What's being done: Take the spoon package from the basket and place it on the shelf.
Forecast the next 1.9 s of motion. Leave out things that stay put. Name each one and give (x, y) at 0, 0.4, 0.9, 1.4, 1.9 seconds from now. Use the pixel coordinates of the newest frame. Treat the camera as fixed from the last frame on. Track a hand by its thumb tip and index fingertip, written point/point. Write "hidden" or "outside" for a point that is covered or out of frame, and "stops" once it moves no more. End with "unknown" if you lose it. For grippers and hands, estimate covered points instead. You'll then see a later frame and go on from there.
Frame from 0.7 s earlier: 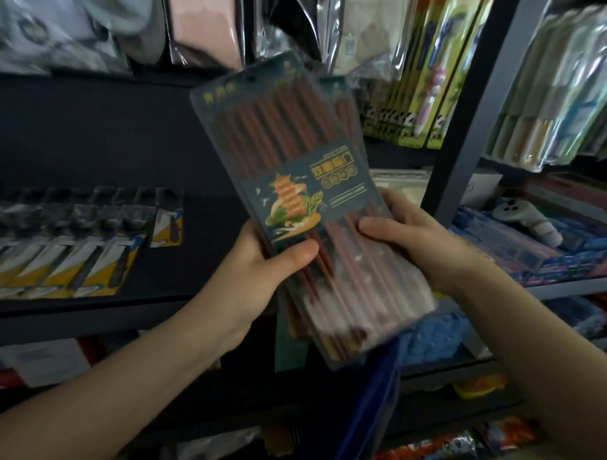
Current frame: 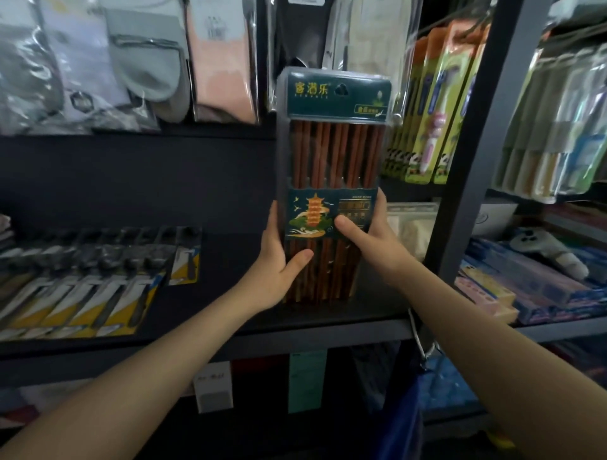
stack of brown chopstick packages with green labels: (330, 194) (339, 256) (339, 264) (342, 263) (342, 259)
left hand: (313, 247)/(275, 197) (327, 250)/(328, 255) (330, 252)/(303, 237) (325, 250)/(314, 240) (322, 252)/(322, 249)
right hand: (334, 221)/(357, 185) (335, 232)/(339, 255) (328, 274)/(332, 248) (369, 311)/(348, 259) (367, 311)/(346, 258)

